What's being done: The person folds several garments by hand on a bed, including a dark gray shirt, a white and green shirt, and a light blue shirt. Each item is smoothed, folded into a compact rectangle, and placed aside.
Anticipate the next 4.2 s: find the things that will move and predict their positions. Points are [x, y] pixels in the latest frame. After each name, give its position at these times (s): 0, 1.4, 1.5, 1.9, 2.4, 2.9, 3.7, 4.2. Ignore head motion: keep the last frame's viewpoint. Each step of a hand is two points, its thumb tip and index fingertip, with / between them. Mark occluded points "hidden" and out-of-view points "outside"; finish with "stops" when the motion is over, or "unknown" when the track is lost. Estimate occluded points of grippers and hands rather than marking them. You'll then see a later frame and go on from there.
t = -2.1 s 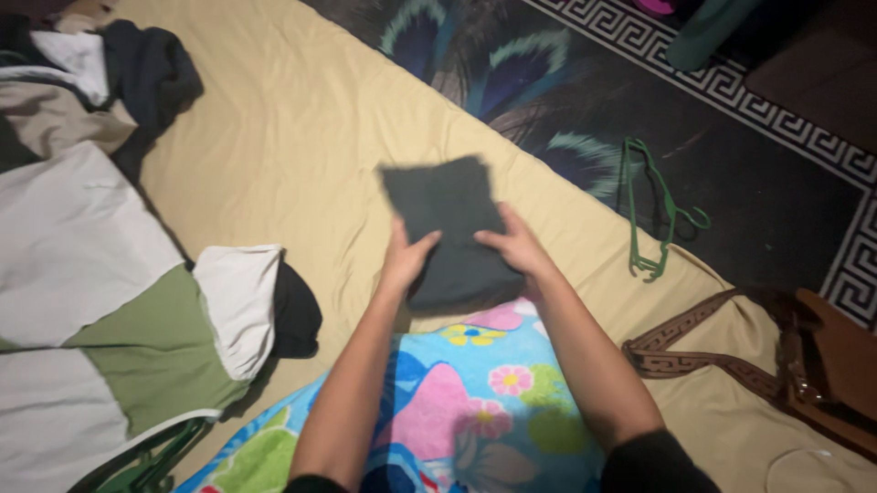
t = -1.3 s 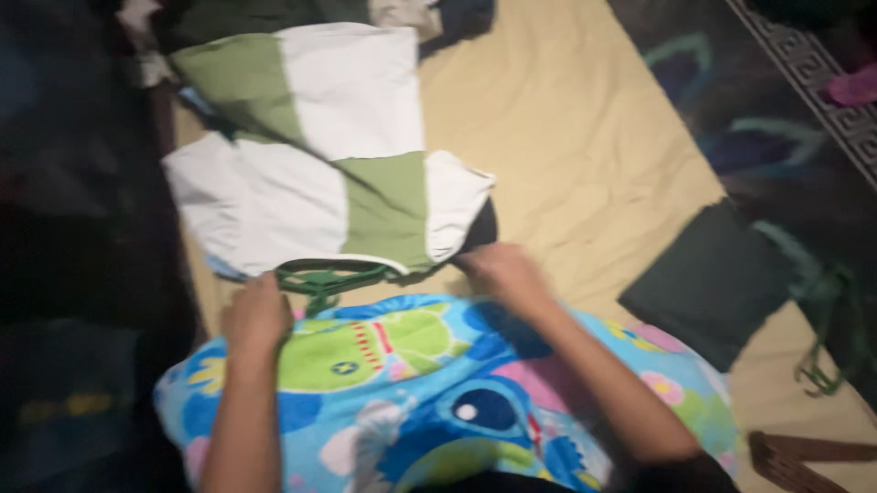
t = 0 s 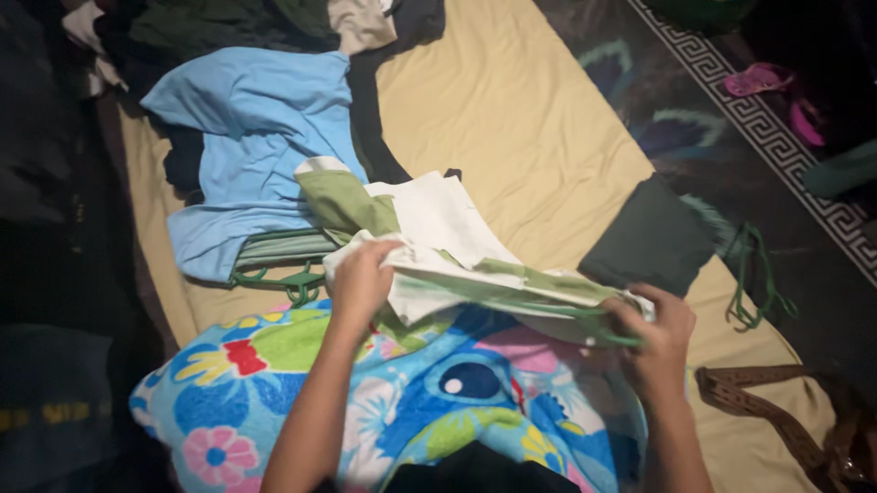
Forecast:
white and green shirt: [438, 260] [503, 270] [503, 270] [503, 270] [504, 273] [483, 282] [463, 282] [432, 253]
green plastic hanger: [528, 304] [816, 350] [680, 332] [678, 305] [825, 281] [780, 281] stops
left hand: [388, 266]/[400, 242] [578, 277]/[604, 277] [583, 263]/[641, 303] [649, 330]/[638, 300] [475, 297]/[495, 263] [495, 338]/[490, 325] [395, 220]/[390, 214] [292, 161]/[308, 153]
right hand: [618, 326]/[614, 309] [788, 332]/[786, 323] [742, 331]/[732, 316] [674, 413]/[637, 392] [807, 347]/[792, 343] [584, 288]/[579, 277] [414, 285]/[418, 289] [506, 186]/[492, 184]

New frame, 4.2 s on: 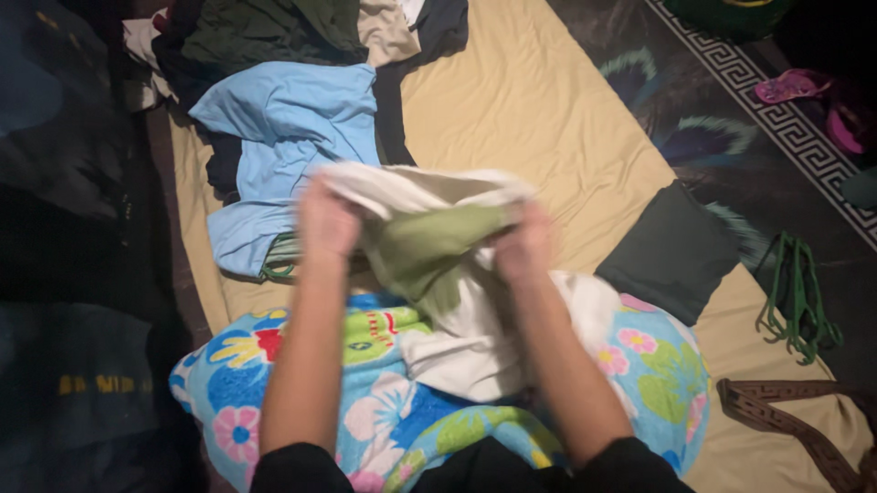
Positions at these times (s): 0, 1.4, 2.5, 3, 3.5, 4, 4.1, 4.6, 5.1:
white and green shirt: [452, 267] [537, 326] [526, 330] [504, 317] [493, 280] [495, 298] [491, 305] [473, 299] [478, 302]
left hand: [319, 176]/[334, 169] [536, 355]/[540, 300] [498, 292]/[515, 280] [467, 275]/[467, 248] [477, 301]/[490, 285] [447, 298]/[423, 277] [452, 299]/[424, 272] [395, 292]/[395, 288] [504, 327]/[497, 329]
right hand: [526, 200]/[513, 199] [588, 298]/[563, 290] [577, 273]/[605, 250] [576, 294]/[577, 282] [557, 266]/[569, 247] [599, 297]/[598, 285] [584, 343]/[583, 318] [507, 302]/[502, 290] [554, 283]/[529, 265]

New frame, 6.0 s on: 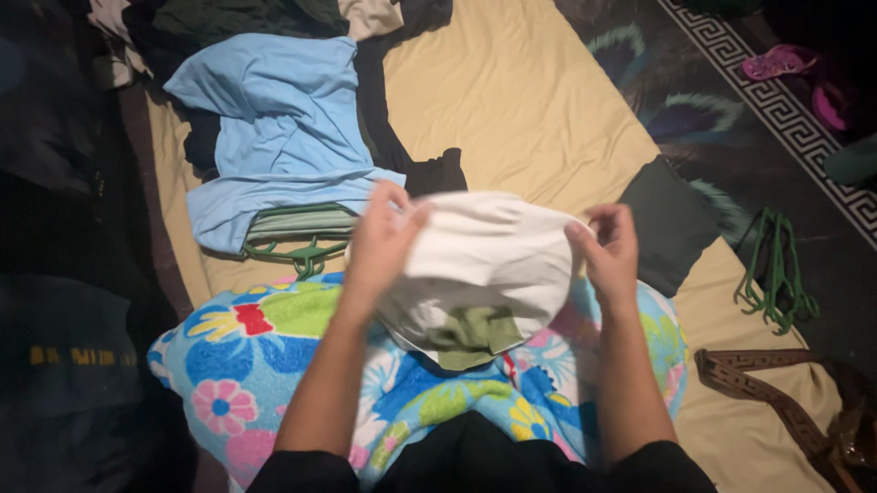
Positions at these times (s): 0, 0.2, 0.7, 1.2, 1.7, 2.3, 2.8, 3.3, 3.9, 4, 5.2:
white and green shirt: [473, 274] [398, 238] [346, 247] [515, 208] [530, 200] [508, 207] [525, 241] [525, 248] [546, 267] [537, 265] [485, 226]
left hand: [423, 201]/[406, 200] [253, 173]/[232, 152] [195, 232]/[166, 198] [410, 40]/outside [455, 298]/[444, 271] [446, 320]/[445, 306] [429, 327]/[443, 302] [381, 285]/[390, 272] [462, 301]/[452, 296] [442, 302]/[425, 297] [357, 105]/[351, 86]
right hand: [572, 227]/[589, 214] [539, 250]/[558, 229] [413, 325]/[401, 308] [638, 219]/[632, 212] [508, 291]/[541, 261] [510, 274]/[528, 262] [717, 277]/[692, 281] [711, 324]/[709, 325] [616, 239]/[633, 218] [588, 235]/[600, 220] [640, 112]/[639, 119]

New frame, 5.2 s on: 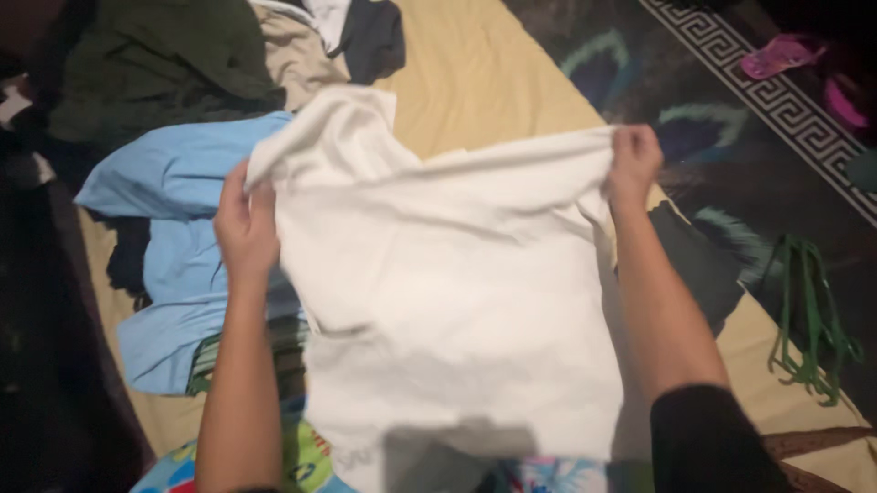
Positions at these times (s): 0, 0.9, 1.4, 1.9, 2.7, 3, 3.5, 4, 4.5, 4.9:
white and green shirt: [452, 294] [449, 284] [444, 294] [441, 300] [427, 229] [439, 241] [437, 253] [434, 271] [443, 277] [443, 274]
left hand: [267, 187]/[256, 163] [327, 306]/[323, 305] [342, 278]/[331, 265] [319, 426]/[355, 401] [326, 305]/[308, 299] [297, 316]/[286, 313] [298, 317]/[288, 310] [305, 326]/[304, 308] [315, 295]/[346, 286] [341, 312]/[319, 269]
right hand: [621, 127]/[621, 134] [545, 386]/[561, 334] [556, 403]/[557, 337] [624, 354]/[615, 339] [563, 242]/[561, 246] [583, 259]/[582, 263] [584, 281]/[592, 284] [508, 287]/[521, 267] [398, 311]/[382, 290] [403, 355]/[378, 333]

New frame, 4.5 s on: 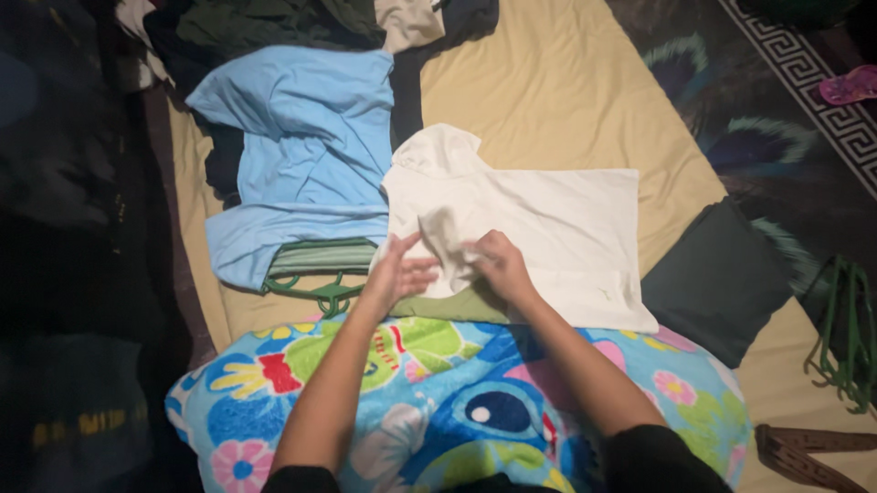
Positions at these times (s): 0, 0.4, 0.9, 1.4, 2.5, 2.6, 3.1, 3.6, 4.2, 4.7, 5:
white and green shirt: [510, 241] [513, 237] [514, 243] [505, 248] [514, 269] stops
left hand: [394, 233]/[418, 234] [412, 255]/[398, 212] [390, 291]/[409, 252] [406, 173]/[391, 167] [420, 243]/[436, 205] [431, 245]/[447, 212] [449, 262]/[449, 229] [425, 235]/[427, 229] [434, 250]/[438, 244] [434, 249]/[442, 245] [427, 237]/[435, 232]
right hand: [469, 260]/[460, 237] [468, 299]/[452, 273] [502, 267]/[494, 239] [590, 190]/[583, 172] [638, 272]/[637, 260] [607, 273]/[612, 256] [478, 256]/[471, 245] [483, 260]/[485, 235] [463, 265]/[469, 263] [452, 263]/[449, 252] [475, 269]/[482, 267]

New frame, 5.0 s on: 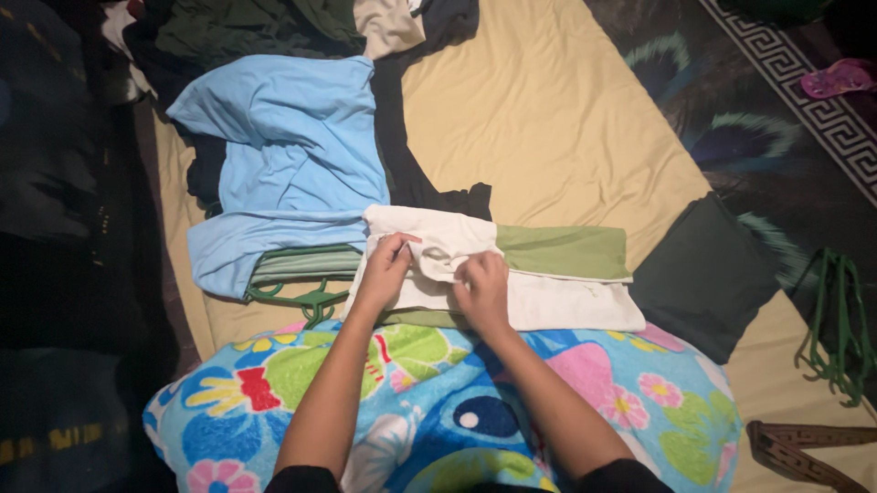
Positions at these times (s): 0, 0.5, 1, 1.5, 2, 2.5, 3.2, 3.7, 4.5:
white and green shirt: [496, 274] [497, 274] [496, 276] [493, 273] [491, 275] [496, 274] [497, 285] [500, 271] [605, 259]
left hand: [409, 249]/[417, 244] [425, 279]/[428, 269] [424, 260]/[426, 254] [414, 250]/[413, 246] [400, 239]/[391, 238] [395, 243]/[384, 215] [405, 260]/[397, 226] [443, 273]/[454, 258] [544, 247]/[554, 233]
right hand: [457, 280]/[463, 277] [452, 284]/[472, 280] [513, 263]/[508, 268] [495, 275]/[504, 263] [493, 251]/[490, 240] [485, 244]/[501, 238] [592, 293]/[626, 283] [626, 242]/[649, 235] [699, 284]/[705, 278]

